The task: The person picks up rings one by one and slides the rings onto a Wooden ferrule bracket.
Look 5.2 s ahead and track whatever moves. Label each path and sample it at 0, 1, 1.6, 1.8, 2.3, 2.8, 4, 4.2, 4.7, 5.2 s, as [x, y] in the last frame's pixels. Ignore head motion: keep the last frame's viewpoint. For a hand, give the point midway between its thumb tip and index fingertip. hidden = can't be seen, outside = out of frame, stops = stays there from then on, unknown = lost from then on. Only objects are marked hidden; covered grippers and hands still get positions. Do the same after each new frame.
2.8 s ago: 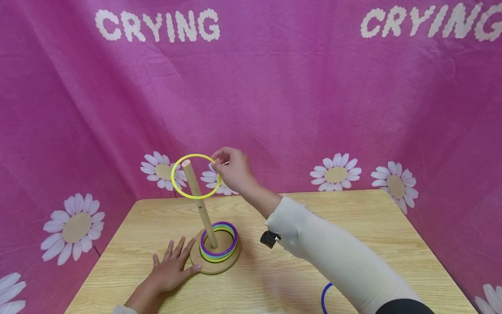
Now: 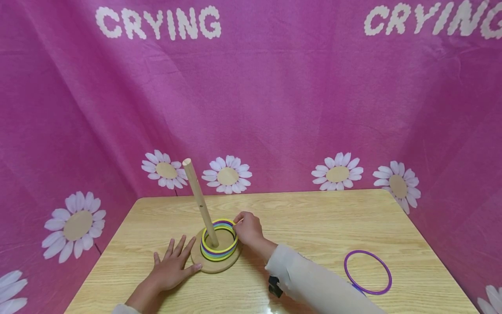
blue plastic ring: [347, 303] [347, 303] [347, 303] [347, 303] [347, 303] [347, 303] [348, 303] [344, 303] [332, 303] [311, 293]
right hand: [239, 223] [244, 220] [253, 222] [257, 226] [273, 239] [298, 254] [324, 280] [322, 280] [320, 278] [310, 266]

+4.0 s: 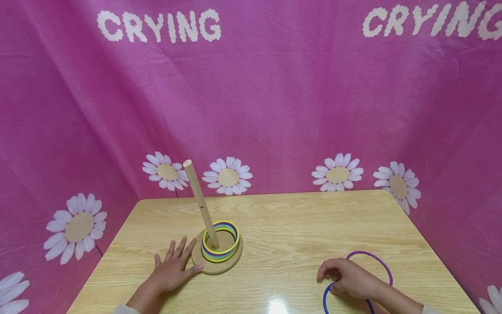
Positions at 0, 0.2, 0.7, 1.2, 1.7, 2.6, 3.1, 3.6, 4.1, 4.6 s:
blue plastic ring: [348, 304] [345, 303] [333, 303] [312, 294] [279, 266] [226, 195] [198, 171] [199, 181] [209, 202] [214, 217]
right hand: [325, 280] [323, 281] [321, 279] [311, 267] [287, 242] [243, 179] [221, 157] [221, 168] [229, 188] [233, 203]

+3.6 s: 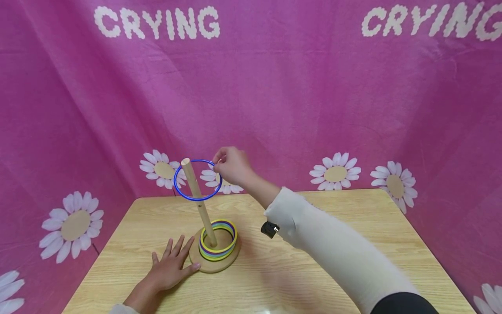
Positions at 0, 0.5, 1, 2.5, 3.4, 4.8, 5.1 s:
blue plastic ring: [198, 180] [207, 201] [212, 216] [218, 236] stops
right hand: [219, 167] [227, 187] [231, 202] [237, 222] [256, 224] [340, 234] [346, 243]

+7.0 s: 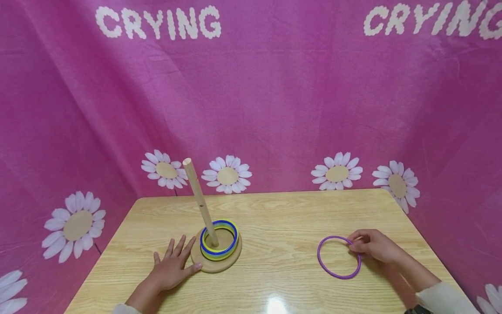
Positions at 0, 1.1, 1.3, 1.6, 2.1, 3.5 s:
purple plastic ring: [340, 257] [274, 222] [263, 212] [245, 195] [210, 166] [220, 225]
right hand: [347, 242] [288, 211] [278, 202] [261, 186] [232, 161] [236, 212]

